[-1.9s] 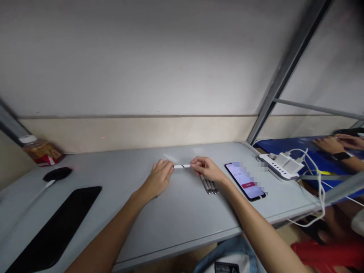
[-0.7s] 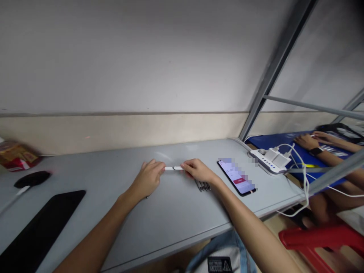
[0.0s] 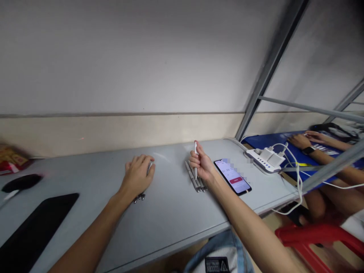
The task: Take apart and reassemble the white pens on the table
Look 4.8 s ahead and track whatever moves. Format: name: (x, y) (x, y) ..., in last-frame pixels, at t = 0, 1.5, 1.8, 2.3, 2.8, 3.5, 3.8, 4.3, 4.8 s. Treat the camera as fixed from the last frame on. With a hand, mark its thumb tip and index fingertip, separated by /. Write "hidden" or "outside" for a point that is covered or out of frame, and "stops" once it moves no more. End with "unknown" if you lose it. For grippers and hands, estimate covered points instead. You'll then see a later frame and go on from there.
white pen: (196, 160) (192, 165) (191, 164) (185, 175) (187, 178) (188, 183) stops
white pen: (147, 180) (147, 180) (147, 180) (147, 180) (147, 180) (170, 167) (168, 166) (166, 165) (170, 166)
left hand: (154, 166)/(154, 164) (153, 174)/(153, 167) (155, 174)/(153, 167) (155, 174)/(153, 168) (158, 173)/(153, 172) (167, 171)/(167, 174) (162, 169)/(163, 171) (154, 170)/(159, 174) (162, 169)/(161, 173)
right hand: (196, 146)/(195, 145) (191, 149)/(191, 146) (191, 149)/(191, 148) (181, 163)/(180, 160) (184, 164)/(185, 159) (176, 167)/(173, 166) (177, 165)/(178, 173) (177, 165)/(173, 164) (181, 162)/(180, 168)

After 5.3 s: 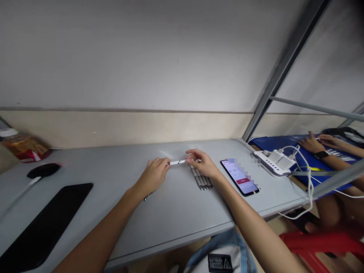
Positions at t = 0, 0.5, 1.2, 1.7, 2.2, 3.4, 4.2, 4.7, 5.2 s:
white pen: (178, 162) (180, 162) (179, 163) (178, 163) (179, 162) (176, 164) (204, 159) (202, 161) (200, 162)
left hand: (170, 165)/(170, 169) (169, 165)/(174, 164) (169, 165)/(171, 166) (170, 166)/(172, 167) (170, 165)/(172, 166) (162, 167)/(166, 172) (160, 164)/(161, 161) (158, 168)/(158, 165) (161, 168)/(158, 164)
right hand: (188, 160)/(187, 157) (192, 162)/(186, 160) (189, 162)/(184, 160) (187, 160)/(183, 159) (186, 165)/(186, 161) (184, 164)/(181, 166) (205, 144)/(203, 142) (201, 146)/(200, 144) (199, 146)/(199, 147)

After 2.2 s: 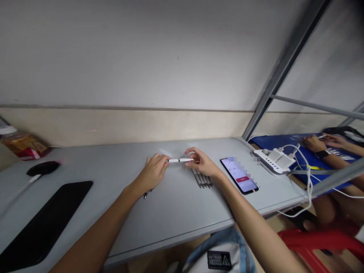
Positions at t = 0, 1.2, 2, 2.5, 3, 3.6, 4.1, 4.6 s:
white pen: (179, 160) (177, 161) (205, 156) (203, 159) (200, 160) (197, 160) (187, 170) (192, 173)
left hand: (169, 163)/(172, 164) (162, 165)/(166, 170) (160, 162)/(160, 159) (158, 166)/(157, 163) (161, 166)/(158, 162) (165, 165)/(159, 162) (162, 166)/(159, 164) (165, 167)/(158, 170)
right hand: (186, 163)/(186, 160) (184, 162)/(181, 164) (205, 142)/(203, 141) (201, 144)/(200, 142) (199, 145)/(199, 145) (198, 146)/(197, 142) (182, 158)/(183, 157) (186, 158)/(186, 155)

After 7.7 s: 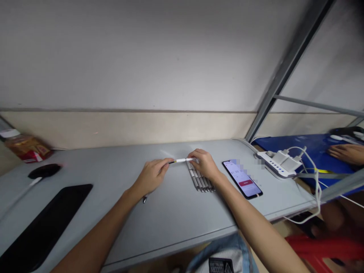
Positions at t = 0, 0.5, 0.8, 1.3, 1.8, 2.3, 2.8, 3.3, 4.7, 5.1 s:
white pen: (180, 160) (181, 158) (178, 161) (178, 163) (177, 163) (178, 163) (179, 163) (178, 162) (186, 163) (203, 159)
left hand: (169, 165)/(175, 162) (165, 163)/(170, 162) (169, 165)/(172, 164) (170, 166)/(170, 168) (170, 166)/(171, 168) (169, 167)/(171, 168) (170, 167)/(172, 169) (170, 166)/(171, 169) (170, 166)/(173, 166) (155, 166)/(154, 164)
right hand: (192, 161)/(188, 160) (195, 157)/(190, 155) (189, 161)/(182, 158) (186, 158)/(182, 162) (186, 159)/(184, 169) (186, 163)/(187, 167) (189, 158)/(188, 168) (186, 166)/(186, 161) (192, 149)/(189, 153) (204, 143)/(202, 141)

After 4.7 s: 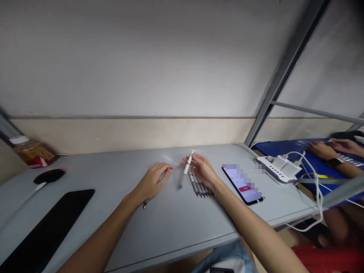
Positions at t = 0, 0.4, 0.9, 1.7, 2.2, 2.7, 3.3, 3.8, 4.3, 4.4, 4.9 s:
white pen: (186, 168) (202, 165) (203, 164) (202, 164) (186, 178) (188, 182) stops
white pen: (145, 205) (145, 205) (145, 205) (150, 188) (150, 187) (149, 188) (174, 177) (179, 169) stops
left hand: (170, 171)/(174, 171) (156, 171)/(155, 169) (155, 173)/(154, 171) (156, 172)/(156, 172) (157, 173)/(156, 172) (157, 173)/(156, 172) (179, 180)/(178, 176) (171, 171)/(172, 175) (168, 170)/(167, 177) (169, 170)/(168, 177) (170, 171)/(170, 173)
right hand: (192, 155)/(189, 159) (203, 148)/(201, 147) (204, 148)/(202, 146) (203, 148)/(203, 148) (182, 166)/(182, 163) (184, 167)/(185, 163) (181, 169)/(184, 176) (186, 163)/(189, 176) (184, 169)/(183, 167) (185, 166)/(185, 173) (186, 168)/(184, 166)

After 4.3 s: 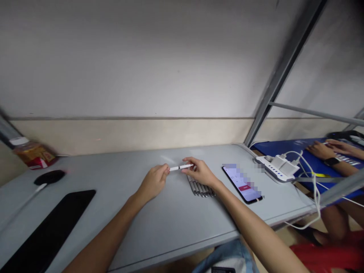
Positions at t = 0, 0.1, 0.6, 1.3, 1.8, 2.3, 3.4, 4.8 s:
left hand: (168, 170)/(168, 177) (170, 170)/(168, 177) (171, 171)/(171, 173) (170, 171)/(170, 175) (168, 171)/(172, 169) (170, 172)/(171, 176) (172, 173)/(173, 174) (172, 172)/(174, 169)
right hand: (184, 169)/(183, 167) (186, 166)/(186, 173) (186, 168)/(185, 166) (190, 169)/(185, 167) (197, 163)/(191, 162) (186, 169)/(181, 166) (187, 166)/(190, 174) (188, 162)/(187, 167)

